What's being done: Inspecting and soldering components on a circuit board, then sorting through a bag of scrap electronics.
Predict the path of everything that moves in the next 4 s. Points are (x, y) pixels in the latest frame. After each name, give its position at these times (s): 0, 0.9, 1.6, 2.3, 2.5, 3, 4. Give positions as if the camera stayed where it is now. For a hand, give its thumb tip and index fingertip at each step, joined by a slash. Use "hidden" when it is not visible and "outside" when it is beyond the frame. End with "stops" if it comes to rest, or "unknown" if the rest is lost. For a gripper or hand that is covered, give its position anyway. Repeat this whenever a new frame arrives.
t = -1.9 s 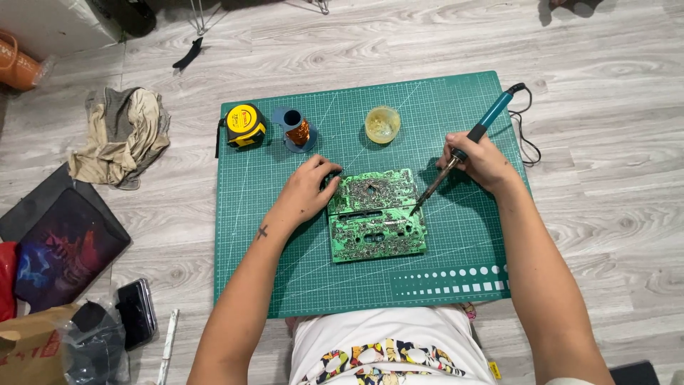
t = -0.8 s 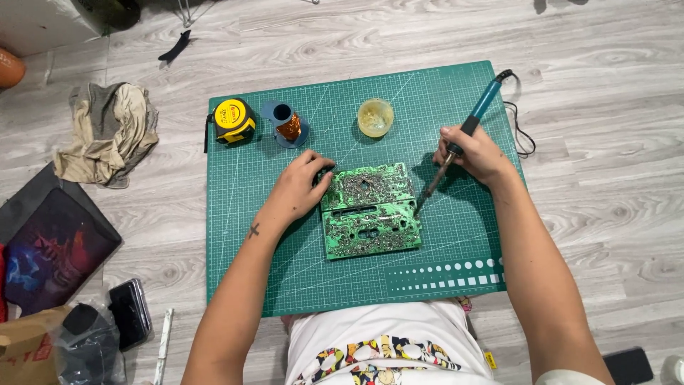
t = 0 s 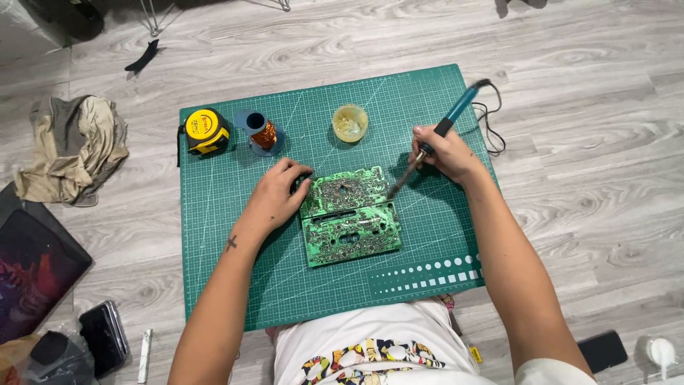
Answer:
teal and black soldering iron: (435, 138) (431, 137) (427, 141) (433, 139) (426, 139) (409, 156) (402, 164)
left hand: (308, 182)/(310, 174) (306, 182)/(307, 172) (305, 182)/(309, 173) (319, 194)/(318, 162) (335, 268)/(336, 170) (329, 270)/(343, 177) (170, 260)/(152, 150)
right hand: (414, 125)/(416, 152) (416, 124)/(416, 151) (413, 128)/(416, 154) (417, 125)/(417, 151) (417, 124)/(419, 146) (405, 148)/(424, 173) unknown

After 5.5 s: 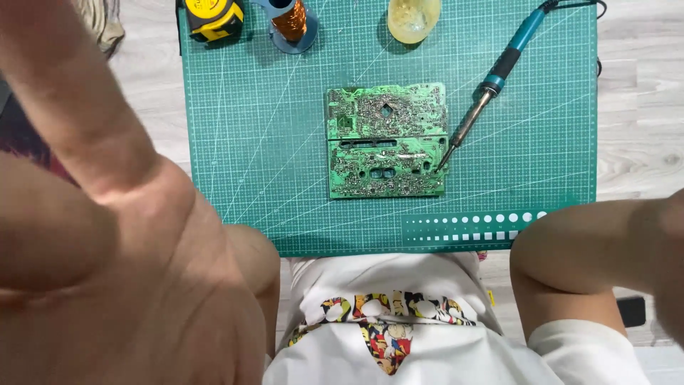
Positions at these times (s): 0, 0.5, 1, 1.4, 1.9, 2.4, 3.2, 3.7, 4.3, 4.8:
teal and black soldering iron: (493, 83) (493, 83) (493, 83) (492, 65) (518, 38) (524, 44) (533, 42) (530, 45) (565, 27) (561, 36)
left hand: (300, 284)/(279, 181) (315, 266)/(303, 202) (259, 175)/(213, 94) (352, 84)/(352, 67) (345, 71)/(350, 65) (343, 71)/(350, 65) (344, 73)/(348, 68) (344, 76)/(349, 70) (344, 76)/(349, 72) (341, 71)/(347, 70)

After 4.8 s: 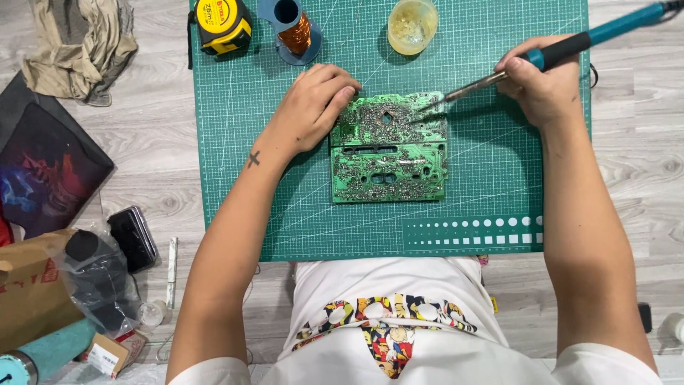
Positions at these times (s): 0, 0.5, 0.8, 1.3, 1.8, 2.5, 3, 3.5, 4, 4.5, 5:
teal and black soldering iron: (537, 61) (532, 56) (532, 56) (531, 56) (528, 59) (527, 46) (524, 46) (545, 37) (469, 84) stops
left hand: (350, 90)/(355, 89) (349, 88)/(356, 87) (350, 89)/(356, 88) (351, 88)/(356, 89) (352, 91)/(357, 90) (311, 67)/(319, 73) (325, 84)/(331, 87) (324, 82)/(334, 84) (320, 84)/(335, 75) (316, 74)/(328, 87) (316, 73)/(327, 77)
right hand: (510, 63)/(506, 63) (506, 53)/(503, 59) (505, 53)/(503, 57) (503, 54)/(500, 58) (500, 56)/(498, 60) (497, 46)/(493, 56) (493, 45)/(489, 53) (527, 22)/(525, 36) (458, 75)/(479, 103) (525, 59)/(533, 90) (664, 158)/(649, 166)

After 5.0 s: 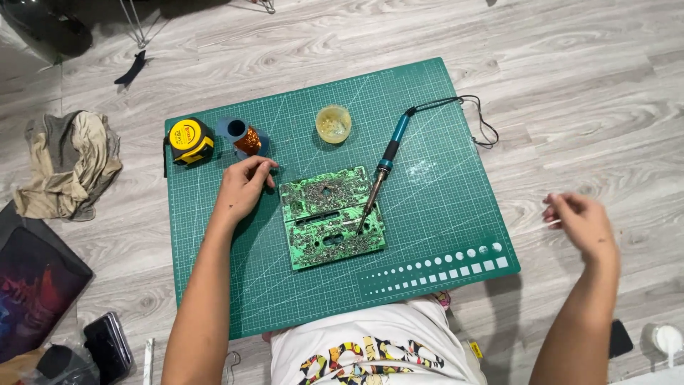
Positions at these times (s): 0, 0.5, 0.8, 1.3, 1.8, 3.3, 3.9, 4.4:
teal and black soldering iron: (386, 165) (386, 165) (386, 165) (386, 165) (386, 165) (408, 130) stops
right hand: (551, 196)/(545, 204) (461, 189)/(485, 146) (443, 187)/(450, 157) (444, 186)/(451, 158) (560, 160)/(598, 138) (403, 122)/(400, 128) (402, 133)/(397, 141) (401, 132)/(396, 140)

